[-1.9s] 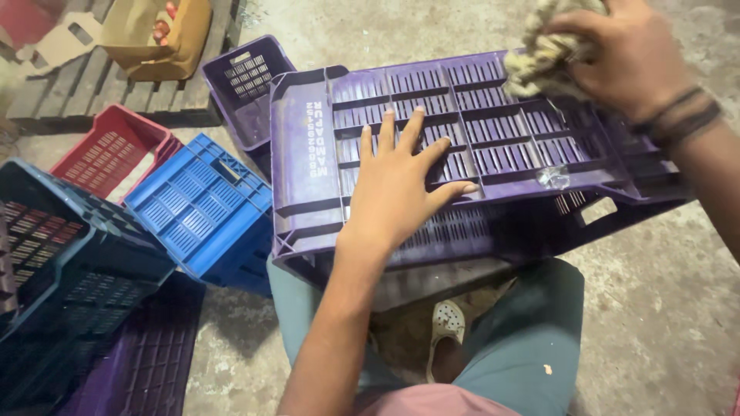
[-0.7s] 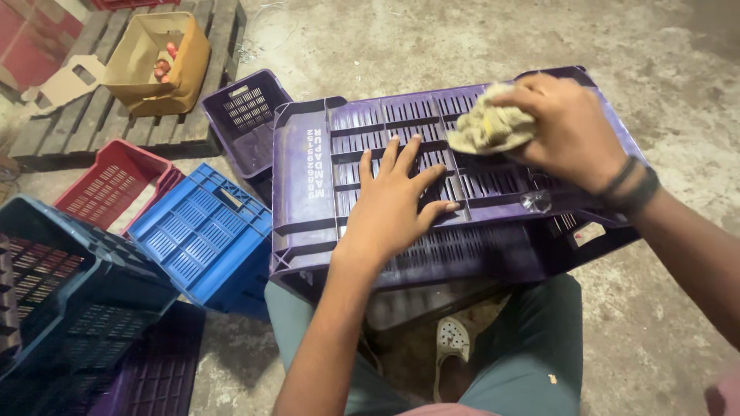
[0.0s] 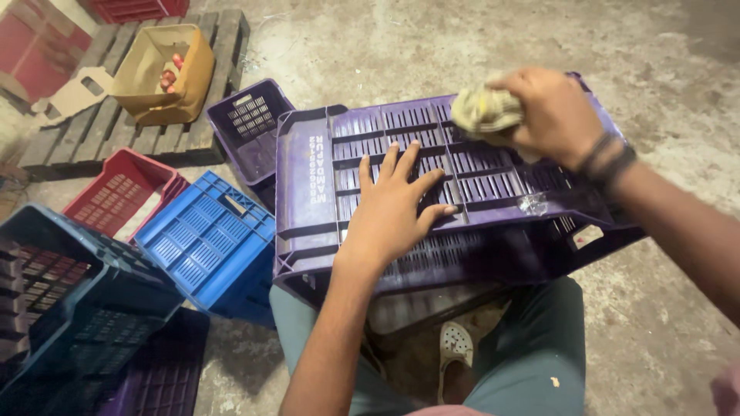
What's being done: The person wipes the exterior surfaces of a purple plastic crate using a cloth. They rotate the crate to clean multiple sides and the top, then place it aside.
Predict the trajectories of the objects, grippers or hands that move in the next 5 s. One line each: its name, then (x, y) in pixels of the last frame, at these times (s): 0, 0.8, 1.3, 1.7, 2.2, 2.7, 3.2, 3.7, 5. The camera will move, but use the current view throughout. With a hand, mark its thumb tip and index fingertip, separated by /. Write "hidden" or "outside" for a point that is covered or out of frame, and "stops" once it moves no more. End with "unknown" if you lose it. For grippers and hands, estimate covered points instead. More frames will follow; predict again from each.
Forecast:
purple plastic crate: (465, 185) (473, 179) (460, 181) (457, 182) (453, 184) (458, 185) (457, 191) (453, 186) (444, 194)
pale yellow cloth: (488, 113) (488, 113) (472, 106) (426, 174) (449, 98) (392, 201) (370, 125) (371, 146) (358, 126)
left hand: (450, 212)/(439, 174) (392, 187)/(371, 152) (388, 186)/(364, 153) (380, 181)/(358, 147) (390, 189)/(355, 148) (373, 183)/(338, 132) (364, 188)/(335, 133) (367, 187)/(331, 129) (272, 190)/(284, 131)
right hand: (487, 136)/(494, 87) (488, 142)/(493, 92) (488, 95)/(469, 64) (449, 186)/(428, 146) (470, 88)/(455, 54) (404, 213)/(384, 170) (375, 123)/(367, 84) (383, 164)/(368, 116) (389, 118)/(367, 84)

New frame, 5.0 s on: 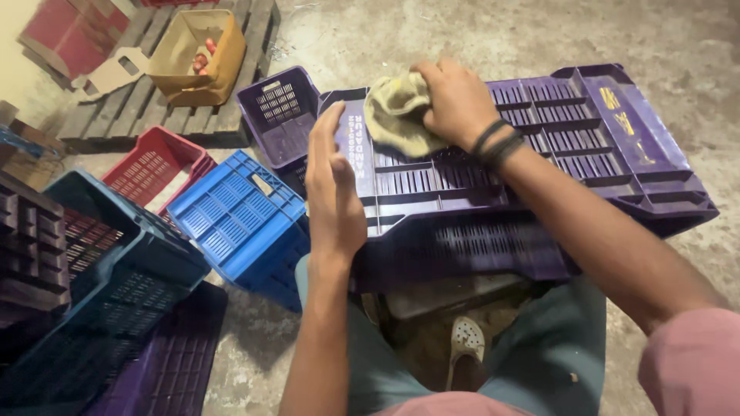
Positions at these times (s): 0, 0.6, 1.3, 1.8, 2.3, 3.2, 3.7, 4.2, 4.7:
purple plastic crate: (503, 176) (495, 182) (478, 179) (481, 189) (503, 174) (518, 169) (503, 171) (517, 174) (510, 171)
pale yellow cloth: (400, 113) (328, 152) (341, 191) (320, 131) (400, 170) (384, 166) (626, 150) (493, 163) (589, 150)
left hand: (338, 160)/(341, 109) (284, 189)/(289, 130) (272, 189)/(289, 127) (294, 184)/(301, 124) (326, 167)/(331, 120) (371, 163)/(351, 131) (377, 163)/(359, 140) (378, 165)/(356, 146) (377, 165)/(357, 146)
right hand: (432, 107)/(413, 71) (344, 156)/(322, 139) (368, 206)/(336, 191) (342, 132)/(326, 116) (417, 185)/(406, 146) (400, 191)/(378, 156) (642, 172)/(650, 136) (500, 194)/(485, 156) (605, 172)/(599, 133)

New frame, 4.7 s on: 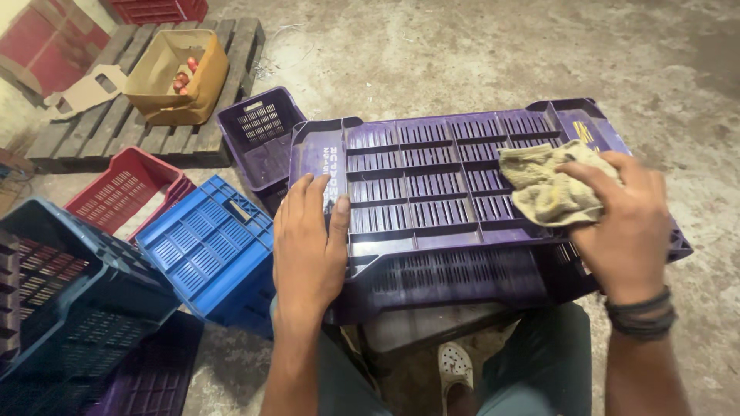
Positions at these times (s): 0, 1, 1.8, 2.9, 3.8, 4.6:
purple plastic crate: (476, 206) (480, 208) (477, 214) (464, 215) (471, 227) (479, 221)
pale yellow cloth: (555, 183) (363, 205) (433, 196) (367, 209) (362, 122) (508, 156)
left hand: (342, 201)/(324, 179) (328, 207)/(320, 173) (333, 208)/(324, 182) (281, 221)/(307, 173) (311, 217)/(312, 173) (306, 199)/(306, 174)
right hand: (572, 205)/(564, 167) (360, 238)/(346, 204) (422, 231)/(421, 195) (385, 241)/(366, 207) (381, 126)/(365, 105) (502, 171)/(496, 139)

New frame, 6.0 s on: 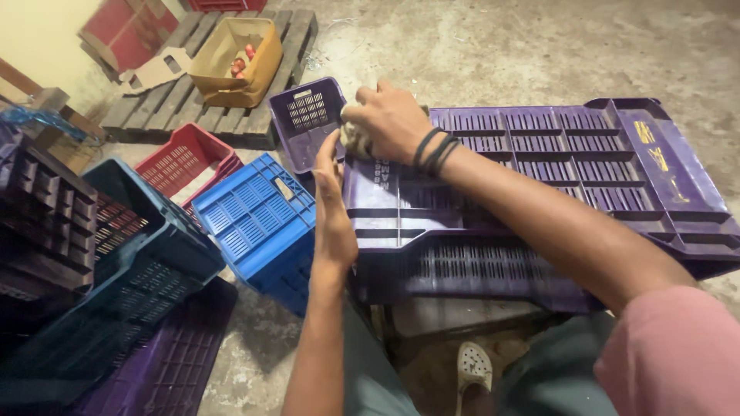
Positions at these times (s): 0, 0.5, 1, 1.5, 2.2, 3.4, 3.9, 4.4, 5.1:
purple plastic crate: (532, 202) (534, 197) (532, 190) (537, 198) (537, 195) (534, 213) (535, 214) (514, 205) (465, 125)
pale yellow cloth: (358, 136) (405, 176) (552, 170) (427, 204) (537, 163) (568, 234) (454, 353) outside outside
left hand: (313, 177)/(335, 130) (318, 169)/(345, 131) (343, 170)/(364, 141) (372, 175)/(371, 152) (385, 174)/(375, 150) (373, 177)/(373, 157) (345, 237)/(345, 200) (312, 262)/(355, 232) (516, 160)/(523, 142)
right hand: (361, 137)/(351, 122) (417, 206)/(401, 168) (538, 193)/(569, 152) (424, 233)/(427, 193) (511, 182)/(536, 152) (540, 254)/(567, 220) (467, 370)/(465, 327) outside outside

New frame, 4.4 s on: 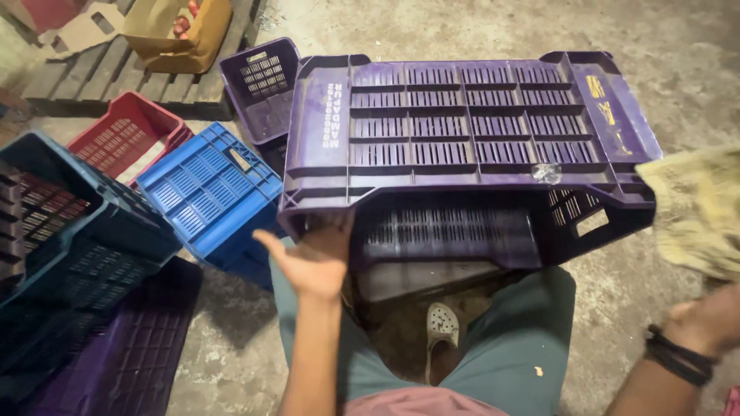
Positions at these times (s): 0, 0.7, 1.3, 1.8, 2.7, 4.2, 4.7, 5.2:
purple plastic crate: (468, 159) (410, 73) (408, 77) (414, 73) (388, 104) (427, 129) (475, 127) (477, 132)
pale yellow cloth: (696, 210) (685, 203) (618, 113) outside (501, 49) (550, 141) (456, 259) (463, 252)
left hand: (267, 232)/(312, 198) (457, 101)/(465, 83) (521, 185)/(534, 176) (525, 182)/(537, 170) (485, 174)/(488, 164) (482, 199)/(502, 193) (476, 231)/(512, 209) (460, 220)/(493, 205)
right hand: (738, 244)/(737, 230) (701, 200)/(737, 190) (606, 135)/(648, 99) (573, 33)/outside (486, 72)/(496, 42) (514, 169)/(541, 133) (457, 271)/(468, 206) (457, 240)/(468, 227)

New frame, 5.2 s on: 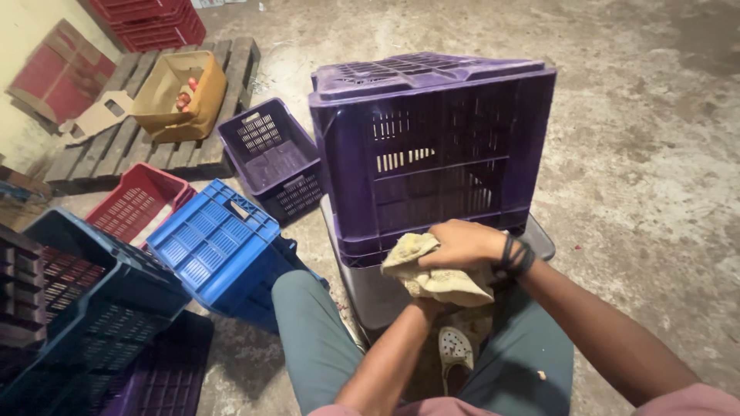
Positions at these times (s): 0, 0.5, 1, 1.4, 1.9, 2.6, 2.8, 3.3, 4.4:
purple plastic crate: (432, 159) (414, 140) (394, 149) (389, 129) (402, 138) (395, 151) (392, 149) (397, 162) (389, 163)
pale yellow cloth: (430, 272) (430, 256) (338, 116) (365, 191) (401, 191) (380, 137) (392, 220) (418, 87) (412, 154)
left hand: (427, 241)/(457, 223) (324, 254)/(353, 215) (357, 227)/(375, 203) (368, 219)/(376, 196) (382, 220)/(408, 205) (350, 231)/(380, 221) (349, 234)/(380, 221) (354, 241)/(382, 233) (360, 243)/(392, 234)
right hand: (420, 261)/(434, 247) (426, 238)/(422, 226) (346, 156)/(351, 112) (372, 216)/(376, 174) (404, 211)/(420, 171) (402, 151)/(411, 118) (408, 230)/(411, 199) (426, 86)/(445, 62) (415, 183)/(435, 148)

